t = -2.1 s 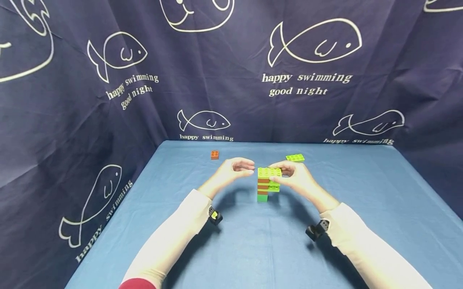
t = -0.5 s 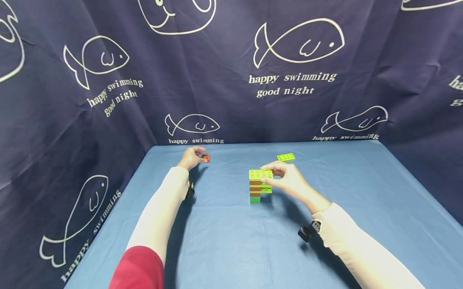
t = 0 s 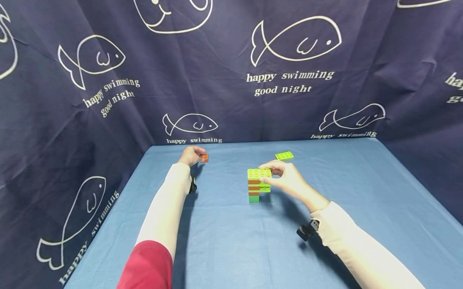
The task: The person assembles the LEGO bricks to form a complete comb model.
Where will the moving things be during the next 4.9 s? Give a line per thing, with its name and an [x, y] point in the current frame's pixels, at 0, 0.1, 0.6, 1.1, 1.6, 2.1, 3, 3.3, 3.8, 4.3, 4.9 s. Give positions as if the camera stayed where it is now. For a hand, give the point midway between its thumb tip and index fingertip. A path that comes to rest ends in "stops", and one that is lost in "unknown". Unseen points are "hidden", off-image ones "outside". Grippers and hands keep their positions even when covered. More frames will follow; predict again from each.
orange square LEGO brick: [204, 158] [204, 158] [205, 159] [203, 156] [198, 151] [205, 145] [232, 150] [243, 155] [251, 165] [252, 168] [252, 169]
left hand: [209, 157] [208, 158] [209, 160] [207, 157] [203, 151] [210, 145] [238, 149] [249, 155] [257, 164] [259, 169] [258, 169]

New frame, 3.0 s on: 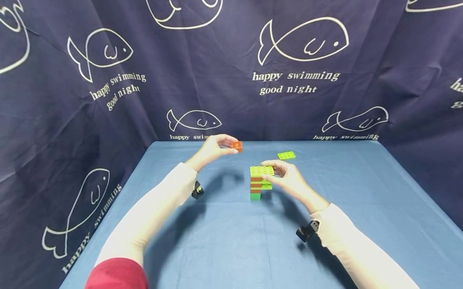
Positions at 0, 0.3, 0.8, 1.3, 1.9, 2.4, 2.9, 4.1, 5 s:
orange square LEGO brick: [237, 147] [249, 153] [256, 162] [257, 166] stops
left hand: [242, 147] [254, 153] [261, 163] [263, 167] [262, 167] stops
right hand: [267, 170] [267, 169] [268, 168] [267, 168] [265, 167] [265, 167] [265, 168] [263, 166] [282, 152]

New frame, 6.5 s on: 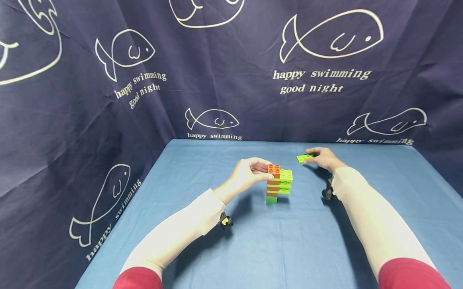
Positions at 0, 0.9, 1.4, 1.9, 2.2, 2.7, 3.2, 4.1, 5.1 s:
lime green flat LEGO plate: [305, 158] [302, 159] [302, 157] [295, 152] [291, 149] [287, 148] [282, 157] [281, 166] [281, 166]
right hand: [310, 156] [310, 160] [309, 157] [303, 152] [298, 148] [295, 148] [290, 159] [289, 166] [287, 168]

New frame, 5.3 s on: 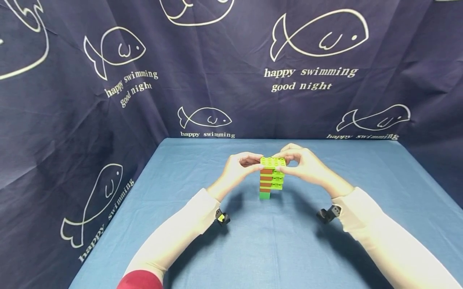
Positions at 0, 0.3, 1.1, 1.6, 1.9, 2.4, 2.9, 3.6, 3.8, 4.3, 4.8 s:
orange square LEGO brick: [266, 171] [266, 172] [266, 172] [266, 172] [267, 171] [267, 171] [267, 171] [267, 171] [266, 171] [267, 164] [268, 155]
lime green flat LEGO plate: [273, 162] [273, 163] [273, 163] [272, 163] [273, 163] [273, 163] [273, 163] [273, 163] [273, 163] [273, 156] [274, 149]
left hand: [267, 162] [268, 162] [268, 163] [267, 163] [268, 164] [265, 170] [264, 177] [267, 180] [266, 180] [267, 177] [266, 173]
right hand: [279, 164] [279, 164] [280, 165] [280, 164] [280, 163] [285, 165] [289, 171] [286, 178] [286, 179] [287, 175] [286, 174]

